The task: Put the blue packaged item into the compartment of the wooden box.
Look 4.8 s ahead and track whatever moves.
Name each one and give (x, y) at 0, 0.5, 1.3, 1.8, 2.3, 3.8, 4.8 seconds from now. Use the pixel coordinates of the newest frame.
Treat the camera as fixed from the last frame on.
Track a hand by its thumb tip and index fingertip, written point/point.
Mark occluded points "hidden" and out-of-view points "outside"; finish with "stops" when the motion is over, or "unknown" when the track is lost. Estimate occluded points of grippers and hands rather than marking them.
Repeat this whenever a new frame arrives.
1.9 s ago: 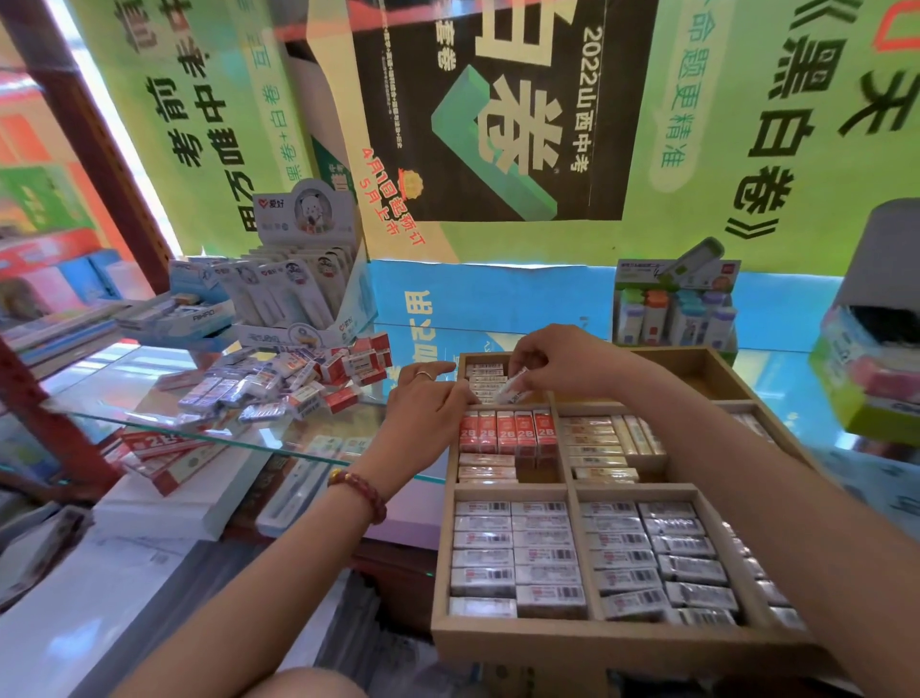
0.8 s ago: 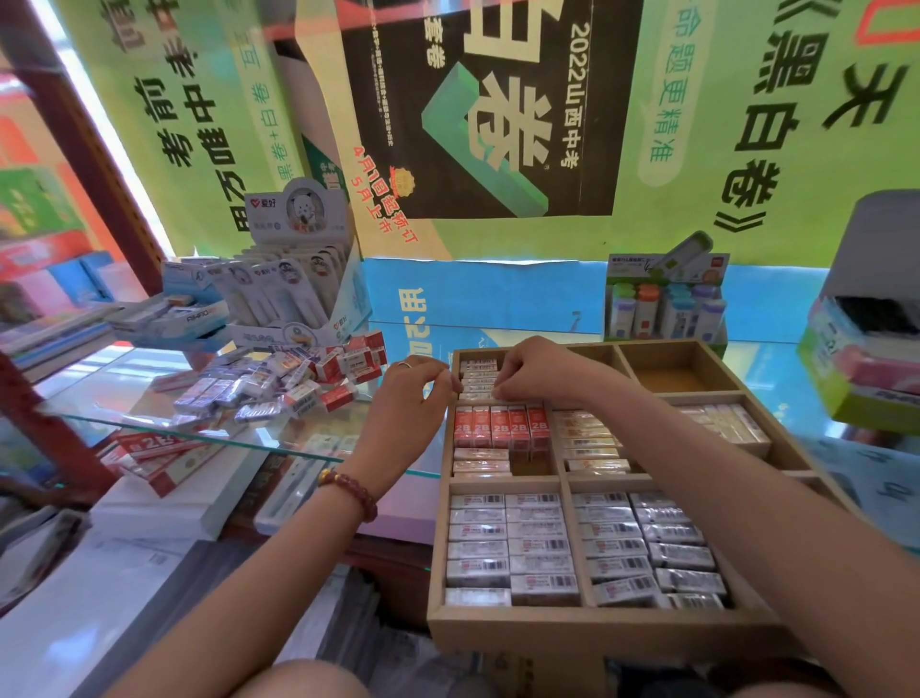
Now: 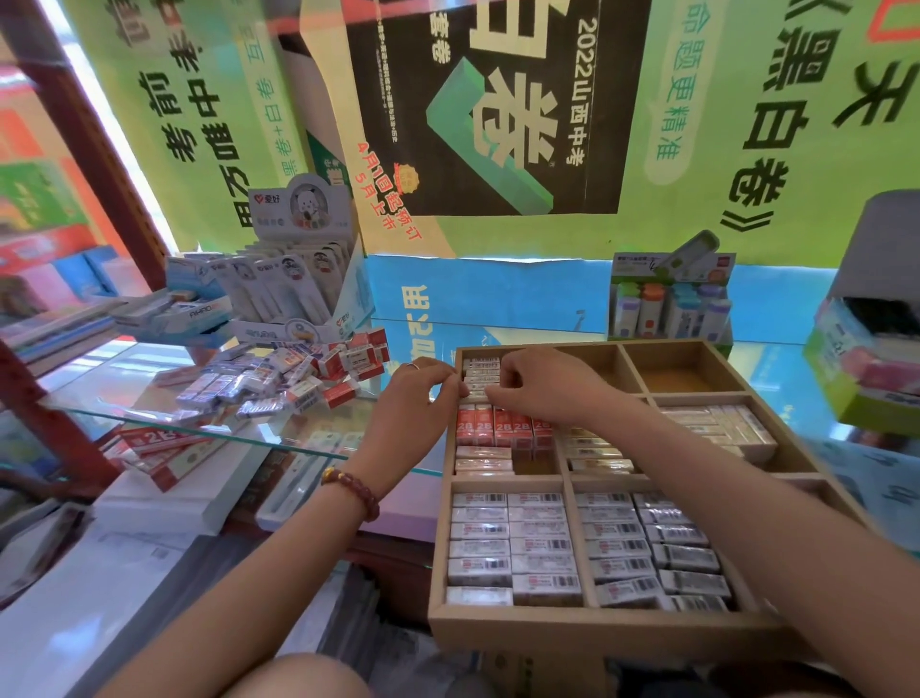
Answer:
white eraser with red sleeve: hidden hidden (354, 359) (353, 361) (478, 311) (510, 352) (509, 355)
left hand: (453, 376)/(467, 395) (346, 393)/(347, 376) (328, 385)/(333, 393) (350, 373)/(363, 350) (476, 295)/(477, 304) (487, 377)/(497, 364) (488, 381)/(501, 362)
right hand: (481, 388)/(506, 391) (458, 354)/(468, 364) (363, 349)/(359, 345) (354, 367)/(359, 367) (471, 320)/(488, 307) (528, 344)/(516, 334) (530, 341)/(518, 327)

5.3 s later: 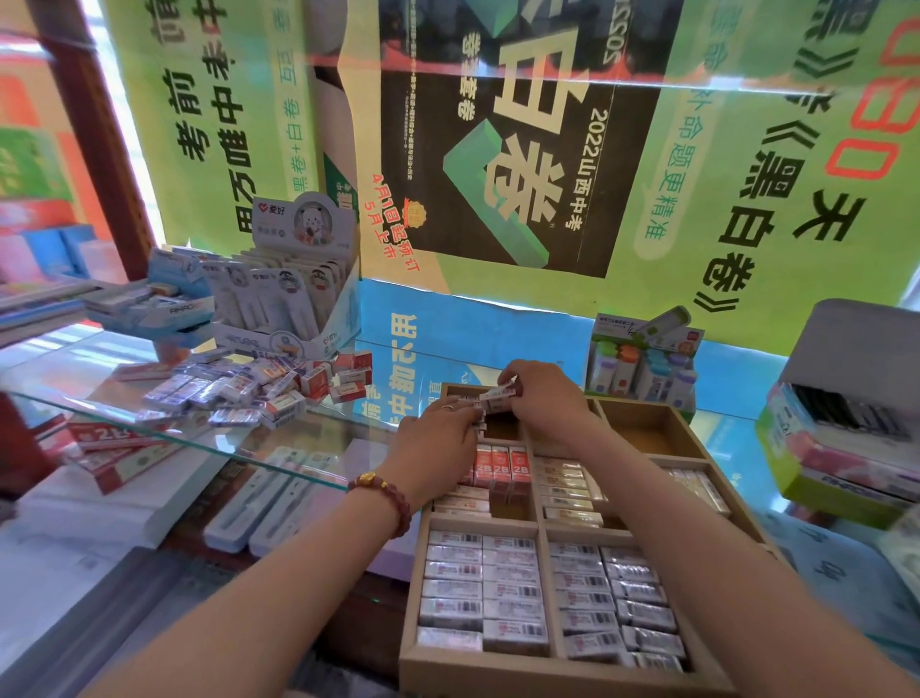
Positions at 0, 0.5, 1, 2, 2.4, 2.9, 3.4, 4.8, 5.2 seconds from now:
right hand: (514, 397)/(501, 377) (512, 391)/(502, 377) (508, 389)/(507, 380) (514, 386)/(506, 376) (484, 388)/(478, 379) (490, 388)/(484, 377) (489, 387)/(483, 383) (492, 382)/(486, 378) (491, 384)/(482, 373)

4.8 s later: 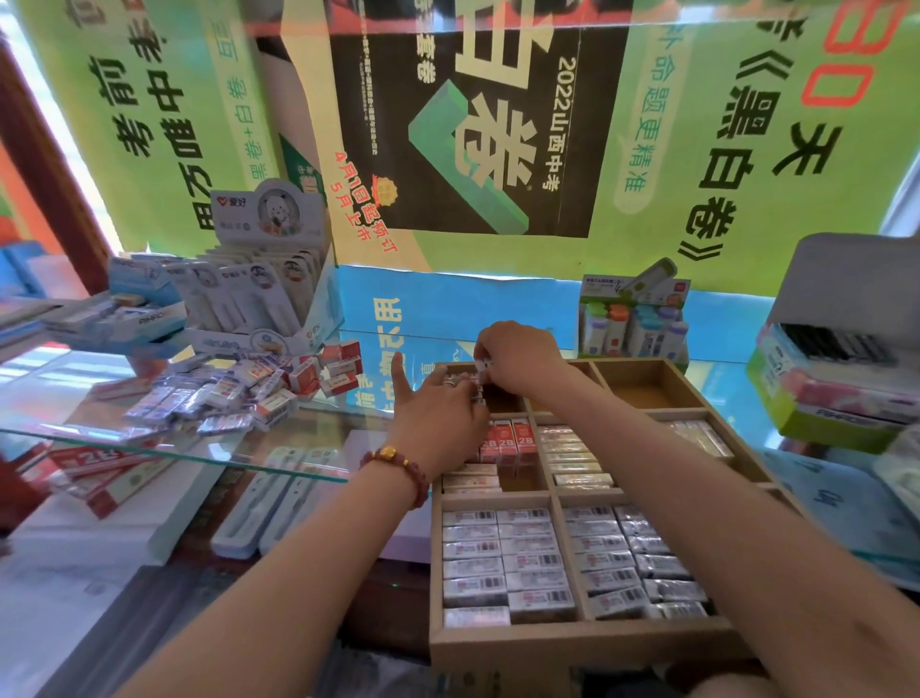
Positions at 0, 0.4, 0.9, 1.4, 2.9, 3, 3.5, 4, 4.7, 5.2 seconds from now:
white eraser with red sleeve: (483, 371) (480, 373) (482, 374) (462, 373) (484, 377) (484, 380) (462, 369) (496, 376) (496, 377) (493, 385)
left hand: (481, 392)/(481, 376) (479, 392)/(477, 382) (477, 390)/(477, 377) (460, 377)/(454, 358) (460, 381)/(467, 372) (458, 381)/(465, 372) (447, 368)/(450, 364) (466, 389)/(473, 375) (467, 391)/(473, 393) (466, 392)/(472, 392)
right hand: (486, 357)/(479, 353) (485, 358)/(475, 348) (494, 369)/(483, 359) (469, 383)/(456, 369) (497, 360)/(493, 362) (500, 366)/(495, 367) (467, 385)/(453, 358) (496, 362)/(490, 360) (509, 354)/(496, 353) (510, 361)/(501, 359)

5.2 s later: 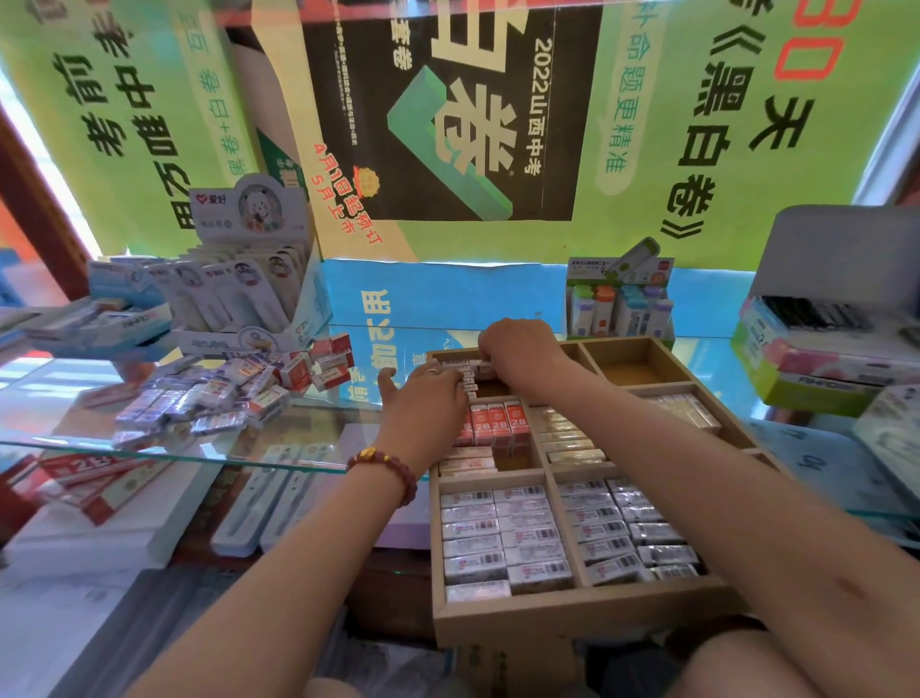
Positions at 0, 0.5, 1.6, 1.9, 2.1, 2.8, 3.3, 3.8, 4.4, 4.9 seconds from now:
small red and white eraser: (267, 403) (267, 403) (276, 403) (279, 403) (298, 413) (362, 335) (455, 325) (496, 339) (488, 333) (487, 340)
small red and white eraser: hidden hidden hidden hidden hidden (345, 366) (408, 337) (432, 348) (459, 341) (472, 354)
left hand: (458, 377)/(463, 378) (457, 376)/(463, 378) (281, 404)/(276, 370) (300, 411)/(278, 405) (319, 428)/(300, 420) (345, 341)/(357, 343) (410, 337)/(425, 321) (436, 354)/(426, 350) (442, 351)/(460, 329) (485, 368)/(476, 331)
right hand: (500, 345)/(491, 344) (500, 349)/(492, 346) (393, 368)/(372, 349) (372, 382)/(355, 364) (365, 389)/(348, 374) (355, 354)/(368, 355) (425, 338)/(431, 324) (481, 348)/(481, 329) (480, 330)/(461, 321) (486, 334)/(473, 318)

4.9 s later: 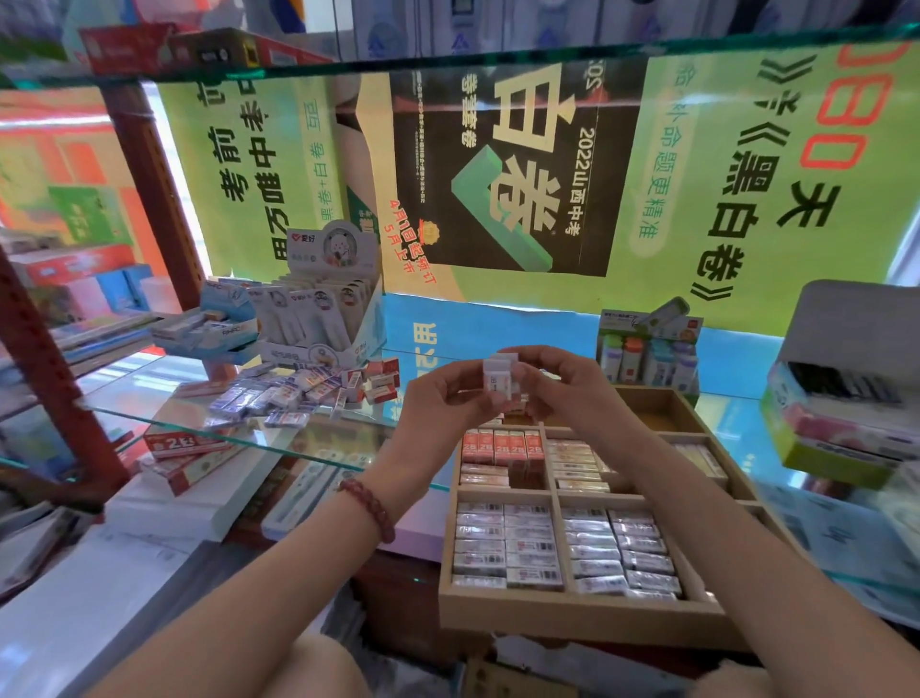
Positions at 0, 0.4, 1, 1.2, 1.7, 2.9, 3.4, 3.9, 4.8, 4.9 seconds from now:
small red and white eraser: (506, 371) (529, 377) (509, 397) (508, 398) (510, 400) (509, 399) (517, 392) stops
small red and white eraser: (496, 383) (493, 406) hidden hidden hidden hidden hidden hidden hidden hidden
left hand: (505, 396)/(501, 365) (497, 406)/(503, 382) (497, 411)/(502, 410) (494, 413)/(502, 411) stops
right hand: (508, 367)/(499, 354) (518, 376)/(527, 367) (511, 396)/(511, 381) (510, 396)/(512, 380) (521, 389)/(520, 384) (522, 387)/(505, 383) (514, 387)/(510, 379) (523, 388)/(515, 376) (517, 392)/(512, 365) (518, 398)/(515, 371)

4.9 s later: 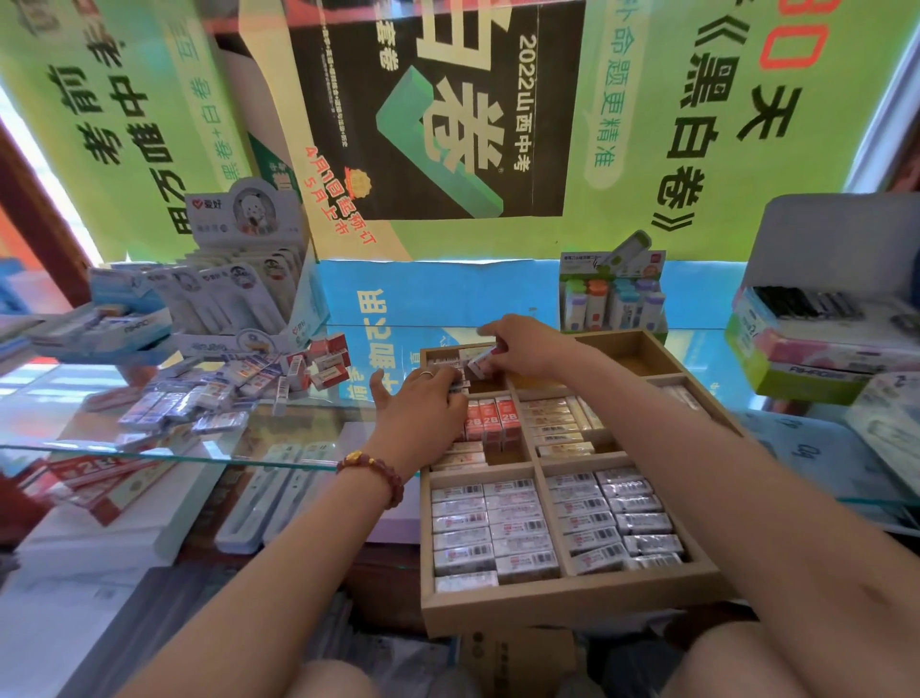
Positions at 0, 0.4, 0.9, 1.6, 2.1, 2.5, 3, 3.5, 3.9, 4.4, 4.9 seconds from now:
left hand: (454, 385)/(460, 375) (454, 385)/(461, 373) (456, 383)/(461, 375) (454, 385)/(459, 383) (456, 385)/(469, 351) (462, 380)/(476, 361) (452, 384)/(463, 356) (448, 384)/(464, 348) (451, 383)/(466, 350) (453, 381)/(467, 351) (457, 383)/(470, 363)
right hand: (483, 361)/(476, 332) (481, 363)/(479, 346) (475, 342)/(461, 328) (481, 357)/(467, 352) (478, 361)/(465, 358) (495, 355)/(486, 351) (483, 356)/(481, 351) (492, 351)/(493, 341) (491, 359)/(492, 351) (495, 357)/(491, 352) (500, 358)/(493, 354)

